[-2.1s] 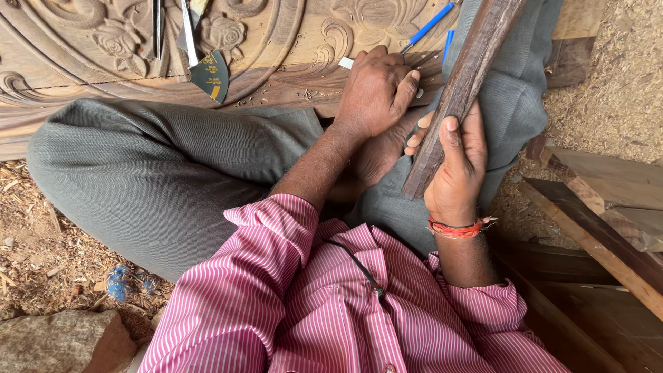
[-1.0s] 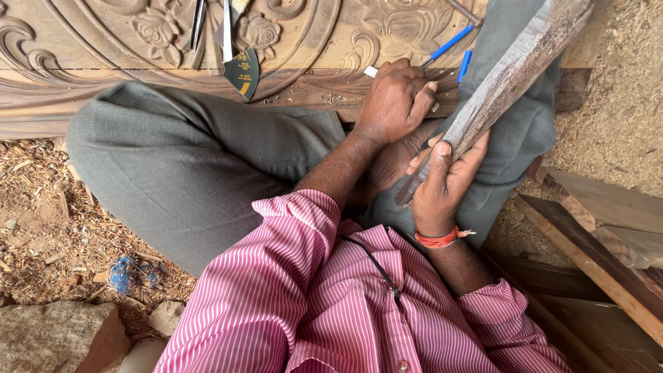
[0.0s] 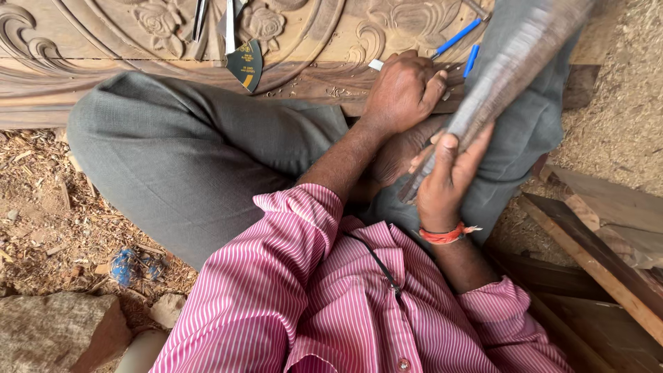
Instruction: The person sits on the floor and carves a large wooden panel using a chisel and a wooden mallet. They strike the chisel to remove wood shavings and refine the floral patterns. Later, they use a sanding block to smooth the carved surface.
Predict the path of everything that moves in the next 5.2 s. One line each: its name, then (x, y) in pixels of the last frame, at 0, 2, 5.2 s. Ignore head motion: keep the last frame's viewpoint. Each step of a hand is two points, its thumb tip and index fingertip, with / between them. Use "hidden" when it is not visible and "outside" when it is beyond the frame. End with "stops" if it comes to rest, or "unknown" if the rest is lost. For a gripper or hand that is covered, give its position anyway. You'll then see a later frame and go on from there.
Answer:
wide flat steel chisel: (408, 80) hidden outside
right hand: (450, 138)/(488, 110) (451, 135)/(485, 108) (473, 79)/(492, 49)

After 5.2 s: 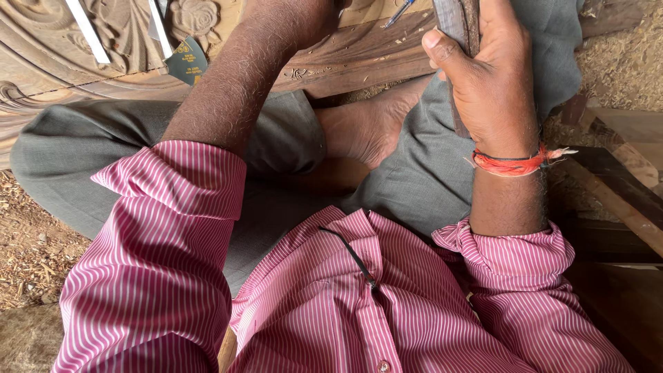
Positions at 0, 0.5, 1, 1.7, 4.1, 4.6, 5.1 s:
dark wooden mallet: (456, 21) (466, 18) (454, 20) (461, 27) (450, 47) (438, 45) (457, 36)
right hand: (427, 36)/outside (435, 28)/outside (437, 56)/outside (434, 57)/outside (426, 84)/(474, 16) (420, 94)/(459, 30) (452, 80)/(452, 24)

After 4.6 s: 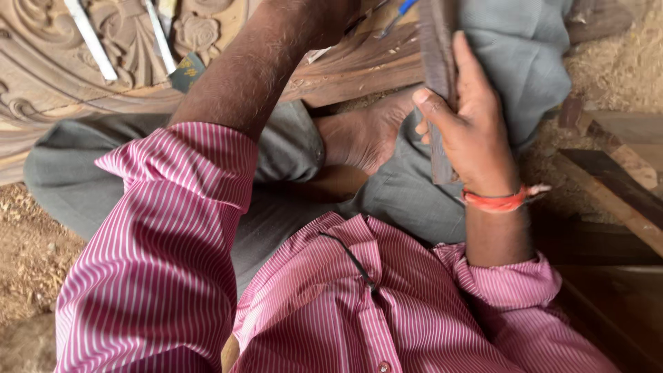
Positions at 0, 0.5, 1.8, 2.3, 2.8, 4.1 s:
dark wooden mallet: (437, 47) (456, 37) (463, 38) (468, 36) (442, 14) hidden
right hand: (420, 96)/(458, 31) (451, 81)/(450, 25) (452, 77)/(445, 45) (432, 70)/outside (421, 17)/(454, 12) outside

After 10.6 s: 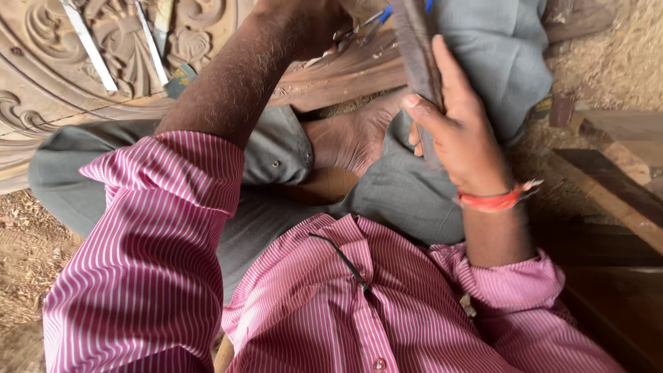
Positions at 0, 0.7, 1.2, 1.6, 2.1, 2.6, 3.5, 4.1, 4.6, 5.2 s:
dark wooden mallet: (416, 52) (420, 28) (413, 29) (415, 32) (413, 32) (401, 29) (493, 22) (627, 15) (345, 48) (215, 110)
thin dark steel chisels: (342, 39) (256, 65) (223, 53) (222, 78) (289, 116) (313, 125) (309, 99) (272, 108) (273, 100) (277, 103)
left hand: (343, 40)/(352, 30) (260, 84)/(250, 73) (226, 62)/(215, 56) (231, 73)/(233, 73) (309, 100)/(315, 100) (321, 114)/(327, 111) (322, 87)/(325, 104) (286, 94)/(284, 82) (286, 94)/(285, 89) (286, 84)/(283, 91)
right hand: (408, 103)/(442, 38) (403, 101)/(442, 36) (390, 107)/(435, 38) (389, 106)/(435, 37) (392, 110)/(427, 39) (386, 95)/(421, 34) (444, 123)/(491, 48) (457, 119)/(479, 90) (361, 138)/(365, 90) (274, 95)/(213, 73)

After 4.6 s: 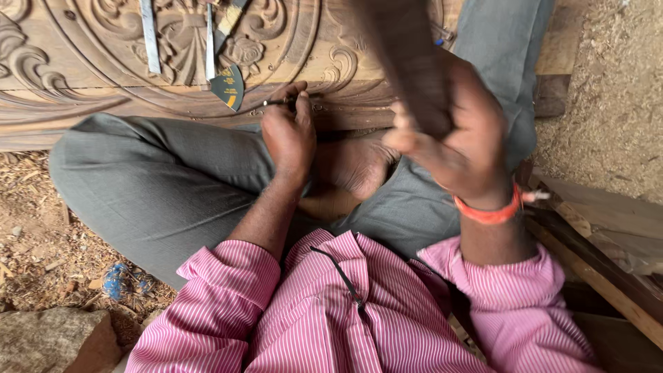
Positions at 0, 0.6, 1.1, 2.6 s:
dark wooden mallet: (404, 52) (268, 81) (291, 71) (402, 61)
thin dark steel chisels: (288, 100) (291, 104) (286, 99) (268, 67)
left hand: (303, 98)/(300, 94) (305, 89)/(297, 96) (302, 83)/(295, 84) (281, 71)/(280, 61)
right hand: (398, 128)/(410, 89) (322, 83)/(280, 48) (325, 66)/(286, 41) (392, 112)/(405, 56)

